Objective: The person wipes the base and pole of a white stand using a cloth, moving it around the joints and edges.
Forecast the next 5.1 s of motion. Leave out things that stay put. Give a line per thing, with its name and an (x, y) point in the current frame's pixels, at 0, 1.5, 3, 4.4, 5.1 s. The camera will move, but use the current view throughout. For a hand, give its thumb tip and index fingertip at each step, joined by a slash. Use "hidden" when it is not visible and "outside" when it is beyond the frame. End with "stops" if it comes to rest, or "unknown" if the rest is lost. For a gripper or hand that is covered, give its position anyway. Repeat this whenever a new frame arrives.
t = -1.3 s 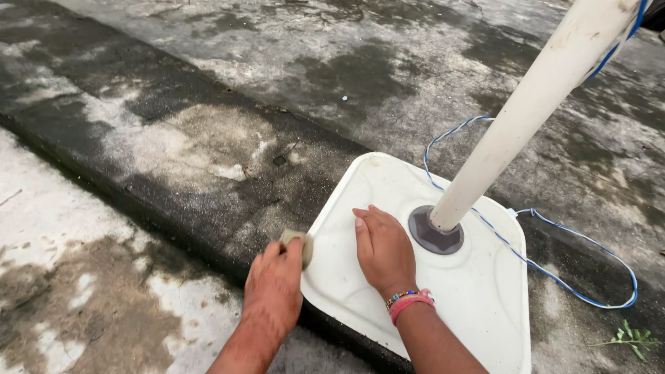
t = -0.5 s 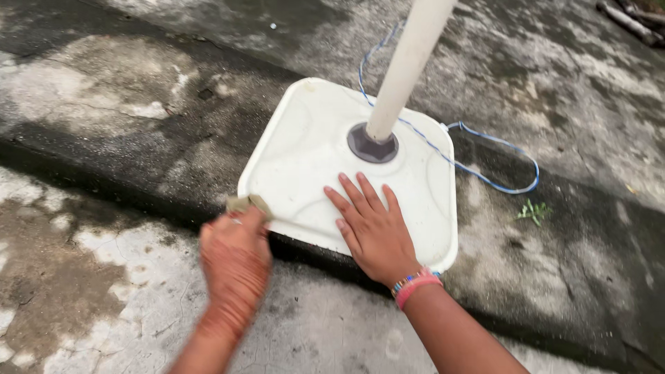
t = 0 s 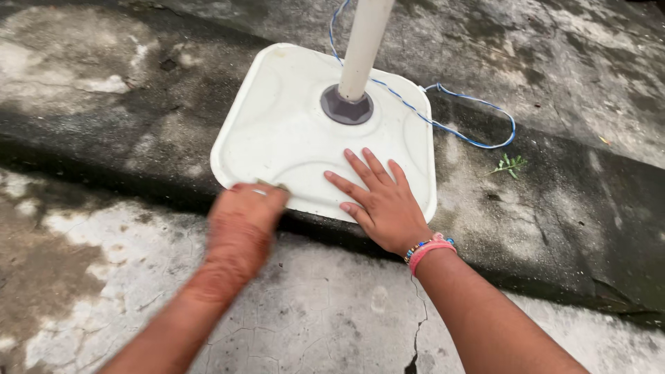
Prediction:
small olive-green cloth: (269, 189) (285, 157) (291, 200) (307, 200) (305, 194)
left hand: (265, 209)/(286, 192) (268, 146)/(279, 150) (226, 178)/(234, 146) (217, 176)/(233, 148) (254, 168)/(232, 147)
right hand: (343, 205)/(326, 173) (283, 150)/(295, 138) (236, 192)/(239, 187) (258, 207)/(255, 198) (258, 205)/(252, 188)

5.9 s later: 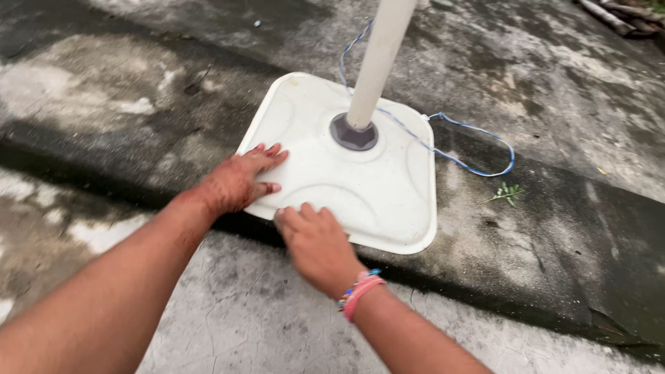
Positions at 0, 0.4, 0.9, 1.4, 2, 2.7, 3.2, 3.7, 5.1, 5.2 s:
small olive-green cloth: (279, 220) (284, 223) (348, 230) (371, 227) (387, 232) (393, 242) (373, 240) (383, 238) (435, 197) (437, 209)
left hand: (278, 190)/(286, 154) (280, 191)/(286, 153) (281, 193)/(288, 157) (287, 195)/(287, 154) (303, 210)/(286, 154) (385, 207)/(400, 204) (384, 205)/(404, 204) stops
right hand: (290, 237)/(283, 215) (290, 234)/(285, 223) (291, 232)/(284, 220) (317, 231)/(308, 222) (336, 235)/(328, 227) (398, 251)/(385, 246) (381, 250)/(368, 244) (392, 252)/(377, 244) (433, 192)/(432, 192) (431, 207)/(432, 202)

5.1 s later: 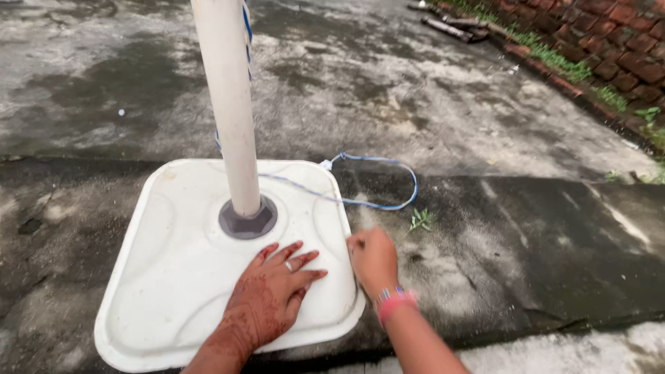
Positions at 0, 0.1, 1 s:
small olive-green cloth: (359, 245) (363, 258) (358, 229)
right hand: (354, 240)/(353, 241) (357, 257)/(357, 251) (351, 228)/(350, 224)

